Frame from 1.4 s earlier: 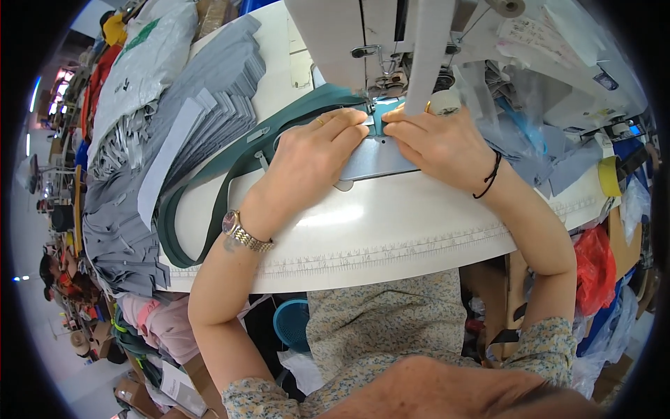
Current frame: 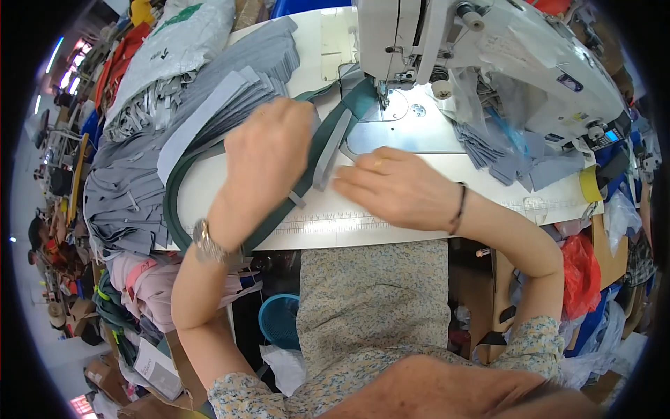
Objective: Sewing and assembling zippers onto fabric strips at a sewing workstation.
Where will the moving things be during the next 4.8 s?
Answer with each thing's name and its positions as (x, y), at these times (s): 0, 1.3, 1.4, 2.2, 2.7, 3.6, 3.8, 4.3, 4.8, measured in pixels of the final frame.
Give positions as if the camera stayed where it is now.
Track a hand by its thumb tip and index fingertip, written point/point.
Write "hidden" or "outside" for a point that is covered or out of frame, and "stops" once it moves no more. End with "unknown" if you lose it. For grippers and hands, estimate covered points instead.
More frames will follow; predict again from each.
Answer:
green zipper loop with gray fabric panel: (298, 183) (323, 221) (322, 222) (320, 240) (322, 217) (314, 223) (313, 215) (316, 217) (314, 212)
left hand: (301, 126)/(304, 113) (364, 138)/(370, 132) (363, 139)/(369, 133) (370, 139)/(372, 118) (374, 123)/(374, 101) (373, 140)/(377, 114) (373, 133)/(372, 109) (369, 121)/(378, 109) (369, 122)/(375, 111)
right hand: (367, 196)/(343, 181) (406, 214)/(400, 204) (410, 242)/(395, 227) (400, 176)/(388, 161) (398, 160)/(388, 145) (398, 182)/(383, 163) (397, 185)/(384, 164) (400, 160)/(384, 142) (504, 135)/(502, 127)

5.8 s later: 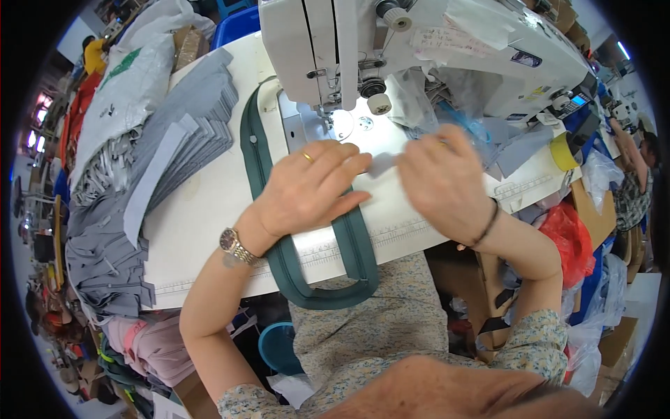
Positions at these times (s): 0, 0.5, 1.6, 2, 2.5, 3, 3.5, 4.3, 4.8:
green zipper loop with gray fabric panel: (285, 262) (282, 256) (278, 243) (279, 239) (287, 248) (278, 224) (294, 219) (308, 242) (284, 219)
small gray fabric tab: (383, 163) (332, 171) (328, 141) hidden hidden hidden (389, 263) (377, 263) (368, 263)
left hand: (355, 176)/(359, 159) (315, 165)/(328, 148) (316, 150)/(319, 131) (314, 141)/(316, 120) (321, 155)/(303, 151) (337, 274)/(352, 246) (310, 206)/(332, 186) (321, 200)/(324, 170) (326, 182)/(319, 140)
right hand: (412, 176)/(410, 168) (363, 198)/(344, 184) (360, 196)/(337, 164) (361, 197)/(334, 158) (359, 183)/(339, 152) (320, 214)/(234, 174) (411, 312)/(415, 309) (323, 266)/(295, 226) (362, 185)/(354, 178)

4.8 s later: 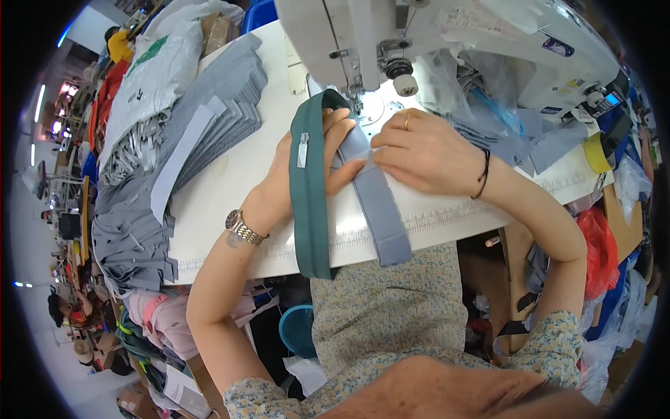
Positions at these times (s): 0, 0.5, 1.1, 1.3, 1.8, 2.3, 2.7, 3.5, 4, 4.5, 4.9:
green zipper loop with gray fabric panel: (311, 199) (310, 188) (313, 186) (312, 183) (297, 182) (315, 186) (306, 190) (322, 102) (334, 101) hidden hidden
small gray fabric tab: (394, 249) (390, 245) (376, 219) (371, 204) (364, 168) (364, 140) hidden hidden hidden hidden hidden
left hand: (356, 164)/(349, 121) (354, 154)/(347, 109) (354, 158)/(357, 128) (348, 145)/(356, 115) (345, 155)/(349, 136) (352, 155)/(360, 129) (348, 149)/(355, 121) (295, 54)/(291, 53) (358, 175)/(344, 139) (310, 124)/(315, 103) (314, 124)/(318, 111)
right hand: (391, 168)/(384, 161) (393, 158)/(382, 145) (395, 157)/(378, 128) (401, 162)/(381, 141) (398, 176)/(388, 170) (396, 167)/(380, 153) (392, 166)/(374, 137) (393, 163)/(371, 133) (397, 160)/(381, 136) (392, 167)/(385, 158) (547, 155)/(549, 150)

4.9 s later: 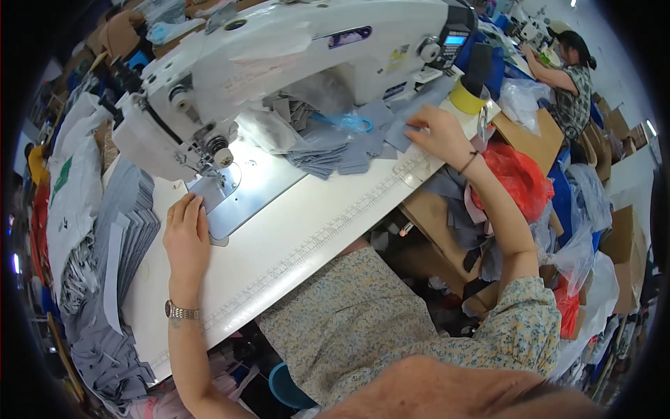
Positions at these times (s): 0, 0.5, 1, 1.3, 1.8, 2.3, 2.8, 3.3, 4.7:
gray fabric strip: (403, 131) (402, 124) (316, 201) (245, 235) (233, 242) (219, 250) (219, 250) (178, 253) (185, 248)
small gray fabric tab: hidden hidden hidden hidden (310, 163) (307, 150) (223, 201) (231, 195) (236, 195)
left hand: (200, 210)/(199, 198) (198, 213)/(198, 199) (275, 237)/(275, 239) (197, 279)/(194, 281) (263, 228)/(266, 213) (296, 160)/(296, 152) (209, 226)/(205, 224) (223, 216)/(222, 209) (234, 225)/(231, 206)
right hand: (412, 130)/(412, 124) (415, 108)/(414, 106) (317, 231)/(308, 220) (312, 243)/(294, 233) (327, 192)/(320, 181) (326, 155)/(318, 146) (305, 231)/(288, 213) (269, 215)/(250, 199) (265, 197)/(251, 193)

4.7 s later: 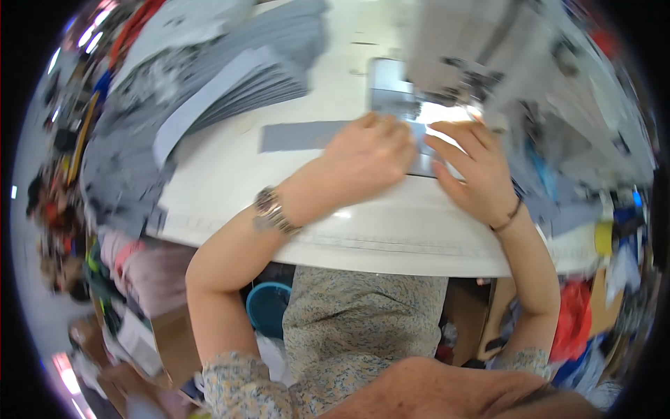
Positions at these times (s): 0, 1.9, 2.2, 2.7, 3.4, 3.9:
gray fabric strip: (325, 135) (313, 130) (313, 130) (313, 130) (312, 129) (319, 129)
long gray zipper: hidden (234, 173) (256, 160) (263, 159) (258, 160) (266, 158)
left hand: (389, 157)/(402, 140) (381, 145)/(402, 129) (386, 144)/(406, 135) (390, 141)/(405, 133) (388, 154)/(409, 138) (390, 155)/(411, 134)

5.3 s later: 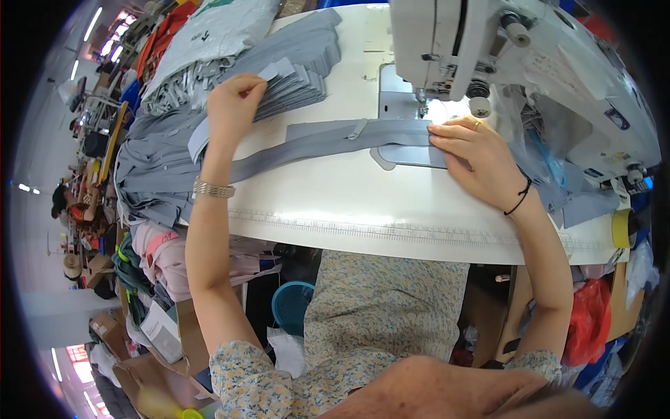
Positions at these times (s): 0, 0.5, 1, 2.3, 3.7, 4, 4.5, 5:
long gray zipper: (288, 153) (267, 161) (288, 151) (282, 147) (266, 141) (255, 149) (258, 214) (268, 126)
light gray fabric strip: (209, 126) (348, 132) (360, 123) (359, 120) (345, 91) stops
left hand: (261, 84)/(261, 81) (402, 147)/(417, 142) (409, 150)/(427, 136) (393, 149)/(403, 139) (396, 117)/(409, 102) (314, 167)/(321, 149) (379, 204)/(389, 177) (193, 81)/(187, 60)
right hand: (450, 154)/(439, 140) (446, 158)/(435, 144) (448, 161)/(441, 150) (447, 160)/(435, 147) (449, 152)/(438, 136) (455, 154)/(443, 142) (310, 229)/(295, 199) (324, 154)/(315, 124)

